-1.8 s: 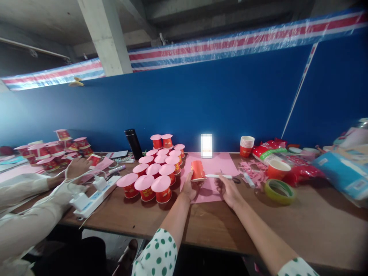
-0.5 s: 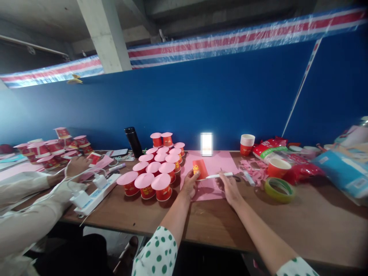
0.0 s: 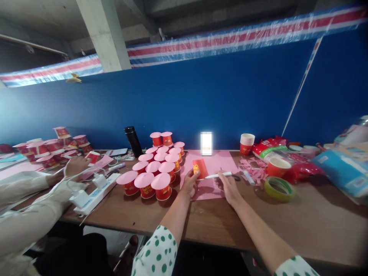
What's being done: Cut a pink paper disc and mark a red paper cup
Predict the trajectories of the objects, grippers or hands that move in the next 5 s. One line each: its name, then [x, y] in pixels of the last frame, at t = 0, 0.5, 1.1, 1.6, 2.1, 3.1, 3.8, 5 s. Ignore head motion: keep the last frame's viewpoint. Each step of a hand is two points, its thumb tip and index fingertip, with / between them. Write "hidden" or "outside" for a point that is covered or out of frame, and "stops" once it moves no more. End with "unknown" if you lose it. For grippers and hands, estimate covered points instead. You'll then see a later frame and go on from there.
left hand: [199, 171]/[199, 168] [200, 171]/[199, 167] [199, 171]/[199, 167] [199, 170]/[199, 168] [198, 170]/[199, 168] [194, 168]/[198, 167] stops

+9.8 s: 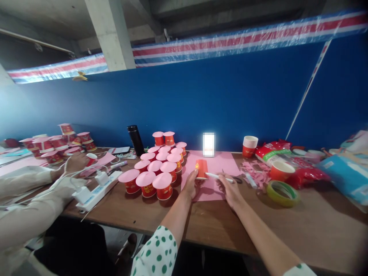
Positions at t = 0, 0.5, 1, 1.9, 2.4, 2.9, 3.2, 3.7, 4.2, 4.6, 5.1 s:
red paper cup: [201, 169] [200, 169] [200, 169] [202, 158] [201, 163] [203, 163] stops
white marker pen: [220, 177] [220, 177] [219, 178] [233, 164] [219, 170] [225, 167] stops
left hand: [198, 169]/[201, 170] [197, 169]/[201, 169] [196, 169]/[201, 169] [195, 158]/[201, 159] [195, 161]/[203, 162] [197, 161]/[203, 163] [197, 162]/[204, 165] [198, 161]/[205, 164] [196, 161]/[204, 162] [199, 163]/[205, 163] [199, 163]/[205, 163]
right hand: [218, 175]/[216, 176] [219, 175]/[217, 175] [219, 175]/[217, 175] [230, 161]/[228, 162] [216, 168]/[216, 167] [223, 164]/[222, 166] [221, 165]/[219, 168] [223, 165]/[220, 168] [221, 164]/[218, 167] [219, 165]/[217, 168] [222, 164]/[219, 168]

